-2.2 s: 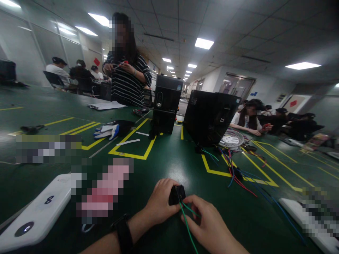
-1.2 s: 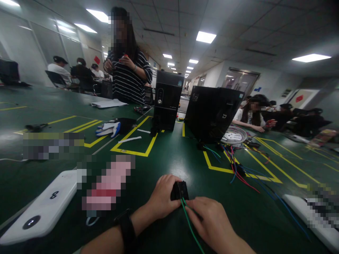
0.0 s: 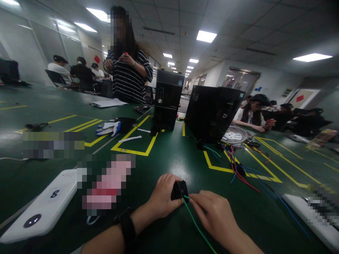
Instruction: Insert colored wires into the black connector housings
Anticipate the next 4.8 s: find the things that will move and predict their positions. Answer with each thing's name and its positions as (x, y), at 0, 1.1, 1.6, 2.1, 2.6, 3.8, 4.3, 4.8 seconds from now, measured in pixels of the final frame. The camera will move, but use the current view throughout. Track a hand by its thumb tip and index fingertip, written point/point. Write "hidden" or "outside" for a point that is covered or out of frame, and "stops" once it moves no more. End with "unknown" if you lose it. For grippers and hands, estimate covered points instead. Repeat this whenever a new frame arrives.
green wire with metal terminal: (188, 198) (187, 203) (185, 203) (190, 198) (222, 176) hidden hidden hidden
right hand: (194, 201)/(189, 200) (192, 204)/(190, 213) (191, 205)/(186, 209) (196, 202)/(191, 206) (221, 186)/(219, 179) (203, 142)/(205, 140) (203, 144)/(205, 142) (201, 143)/(203, 141)

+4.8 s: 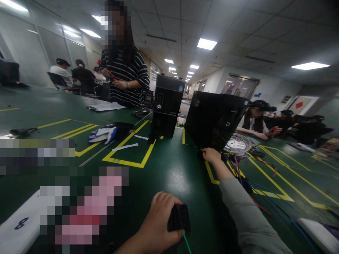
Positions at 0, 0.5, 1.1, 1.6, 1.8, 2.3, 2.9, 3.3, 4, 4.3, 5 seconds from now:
right hand: (202, 154)/(204, 151) (200, 153)/(202, 150) (196, 190)/(199, 202) (186, 234)/(183, 231) (183, 245)/(178, 241) (191, 234)/(182, 229) (196, 233)/(186, 225) (198, 238)/(186, 232) (200, 236)/(189, 229) (196, 236)/(186, 228) (193, 242)/(184, 232)

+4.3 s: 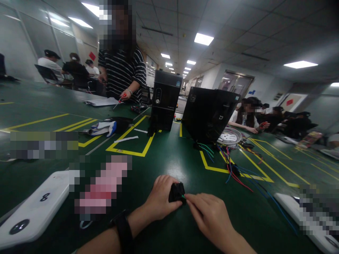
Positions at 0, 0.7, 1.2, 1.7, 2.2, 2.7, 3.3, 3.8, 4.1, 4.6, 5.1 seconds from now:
right hand: (191, 203)/(184, 198) (189, 207)/(182, 201) (194, 200)/(188, 196) (194, 204)/(187, 201) (190, 210)/(182, 206) (195, 204)/(188, 202) (185, 213)/(178, 210) (194, 205)/(187, 204) (185, 214)/(180, 213) (195, 205)/(189, 206) (192, 211)/(185, 210)

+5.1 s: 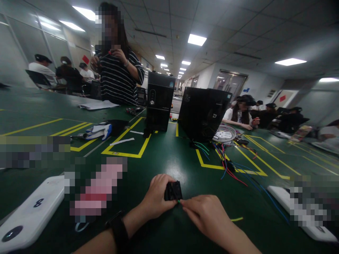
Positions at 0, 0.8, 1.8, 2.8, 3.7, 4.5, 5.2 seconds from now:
black connector housing with green lead: (173, 192) (173, 191) (172, 188) (182, 144) stops
left hand: (174, 199)/(175, 186) (175, 199)/(176, 186) (164, 175)/(164, 168) (160, 170)/(163, 168) stops
right hand: (187, 207)/(181, 207) (185, 206)/(181, 207) (186, 193)/(189, 190) (184, 145)/(186, 142) (188, 144)/(190, 142) (187, 144)/(188, 142) unknown

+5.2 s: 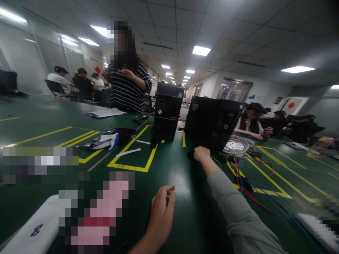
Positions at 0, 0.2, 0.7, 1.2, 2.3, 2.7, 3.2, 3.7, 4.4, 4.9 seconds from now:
black connector housing with blue and red wires: (230, 159) (230, 159) (230, 160) (237, 148) (183, 219) stops
left hand: (173, 192)/(175, 189) (173, 193)/(176, 190) (173, 193)/(175, 190) (174, 195)/(176, 190) (190, 233)/(186, 211) (189, 229)/(186, 210) (185, 227)/(188, 209) (188, 227)/(188, 209) stops

